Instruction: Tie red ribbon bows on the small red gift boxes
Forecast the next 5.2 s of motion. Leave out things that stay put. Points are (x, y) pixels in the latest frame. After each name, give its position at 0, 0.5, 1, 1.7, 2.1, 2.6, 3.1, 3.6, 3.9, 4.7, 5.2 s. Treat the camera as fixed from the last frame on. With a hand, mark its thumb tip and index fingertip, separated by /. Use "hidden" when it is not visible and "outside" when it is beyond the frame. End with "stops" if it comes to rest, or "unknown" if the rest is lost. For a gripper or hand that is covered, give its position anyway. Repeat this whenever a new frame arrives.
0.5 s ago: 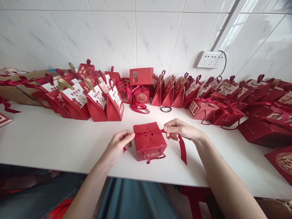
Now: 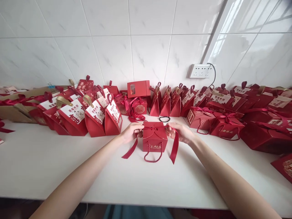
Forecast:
small red gift box with cord handles: (155, 137) (155, 136) (162, 140) stops
red satin ribbon: (155, 129) (155, 129) (158, 129) (162, 127) (165, 126) (166, 125) (164, 126) (162, 126) (161, 126) (161, 128) (159, 127)
left hand: (146, 128)/(138, 130) (146, 131)/(138, 137) (152, 131)/(145, 133) (157, 128)/(153, 131) (161, 126)/(160, 128) (160, 125)/(160, 126) (157, 124)/(152, 129) (159, 124)/(165, 123) (160, 122)/(161, 127) (158, 125)/(156, 130) (156, 128)/(154, 128)
right hand: (166, 124)/(170, 131) (165, 128)/(162, 134) (163, 126)/(160, 131) (164, 127)/(160, 131) (167, 123)/(166, 131) (168, 123)/(167, 127) (166, 125)/(167, 124) (166, 124)/(163, 127) (162, 128)/(162, 127) (161, 131)/(156, 133) (161, 129)/(157, 131)

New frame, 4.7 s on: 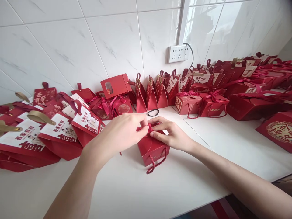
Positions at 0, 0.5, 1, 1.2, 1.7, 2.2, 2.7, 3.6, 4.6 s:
red satin ribbon: (149, 128) (146, 128) (144, 132) (146, 130) (149, 125) (147, 131) (147, 130) (148, 128) (150, 131)
left hand: (144, 127)/(144, 133) (143, 131)/(141, 132) (133, 137)/(138, 136) (140, 131)/(143, 135) (154, 123)/(154, 125) (149, 120)/(147, 123) (149, 129)/(146, 136) (153, 130)/(153, 129) (152, 129)/(150, 130)
right hand: (150, 133)/(145, 136) (150, 130)/(145, 133) (151, 129)/(146, 131) (151, 129)/(146, 133) (151, 131)/(148, 136) (150, 131)/(146, 134) (151, 129)/(148, 134) (153, 127)/(150, 132) (154, 128)/(155, 127)

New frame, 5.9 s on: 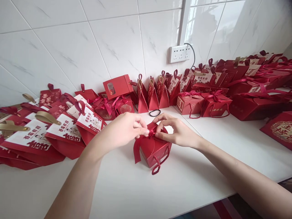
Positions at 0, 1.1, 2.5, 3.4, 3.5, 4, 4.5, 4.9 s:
left hand: (148, 130)/(144, 133) (148, 138)/(140, 143) (146, 133)/(139, 140) (146, 138)/(140, 143) (145, 135)/(140, 141) (141, 137)/(137, 143) (141, 139)/(135, 144) (140, 130)/(135, 137)
right hand: (156, 134)/(157, 136) (156, 135)/(162, 136) (153, 134)/(151, 136) (156, 127)/(175, 133) (156, 134)/(172, 135) (160, 137)/(169, 138) (161, 137)/(172, 136) (158, 135)/(171, 137)

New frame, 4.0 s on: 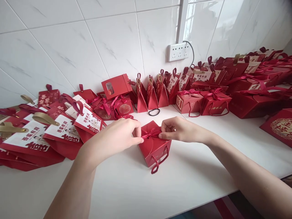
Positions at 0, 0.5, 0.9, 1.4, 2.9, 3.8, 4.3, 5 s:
small red gift box with cord handles: (155, 144) (155, 145) (155, 144) (152, 146) (153, 147) (153, 145) (156, 152) (159, 156)
red satin ribbon: (150, 134) (150, 134) (150, 134) (145, 136) (146, 136) (149, 136) (152, 143) (157, 145)
left hand: (140, 137)/(135, 143) (140, 139)/(133, 144) (138, 130)/(134, 137) (142, 136)/(141, 140) (142, 138)/(142, 139) (143, 137)/(137, 143) (144, 144)/(140, 145) (143, 152)/(151, 152)
right hand: (159, 136)/(168, 137) (160, 136)/(171, 135) (157, 134)/(170, 136) (151, 139)/(147, 136) (151, 134)/(149, 137) (156, 133)/(173, 136) (162, 142)/(176, 138) (167, 141)/(173, 142)

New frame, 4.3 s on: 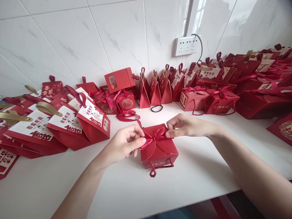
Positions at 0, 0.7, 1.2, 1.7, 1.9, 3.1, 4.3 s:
small red gift box with cord handles: (158, 147) (161, 151) stops
red satin ribbon: (154, 138) (159, 141) (159, 140) (159, 140) (160, 140) (158, 143) (157, 142)
left hand: (146, 138)/(142, 139) (144, 147)/(153, 147) (144, 145)/(153, 146) (143, 144)/(155, 139) (150, 142)/(156, 138) (151, 147)/(161, 133) (148, 154)/(137, 162)
right hand: (165, 137)/(179, 135) (170, 136)/(176, 138) (171, 130)/(173, 133) (164, 115)/(161, 119) (162, 119)/(159, 114) (164, 120)/(182, 136) (170, 147)/(182, 148)

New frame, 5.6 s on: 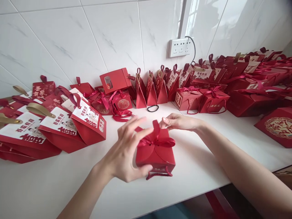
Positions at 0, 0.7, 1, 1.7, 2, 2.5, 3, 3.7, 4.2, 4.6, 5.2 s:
small red gift box with cord handles: (156, 151) (144, 138) (144, 140) (143, 140) (143, 129) (145, 122) stops
red satin ribbon: (155, 141) (144, 131) (141, 134) (142, 133) (143, 129) (145, 124) stops
left hand: (148, 164)/(152, 130) (124, 125)/(123, 113) (136, 130)/(137, 122) (141, 154)/(146, 135) (142, 141)/(130, 114) (134, 126)/(131, 125) (134, 127)/(132, 132) stops
right hand: (162, 120)/(162, 134) (162, 106)/(164, 128) (154, 139)/(148, 114) (154, 142)/(145, 117) (155, 140)/(148, 107) (157, 132)/(151, 104) (161, 112)/(160, 115) (155, 117)/(157, 124) (158, 124)/(155, 120) (156, 117)/(164, 125) (158, 118)/(164, 126)

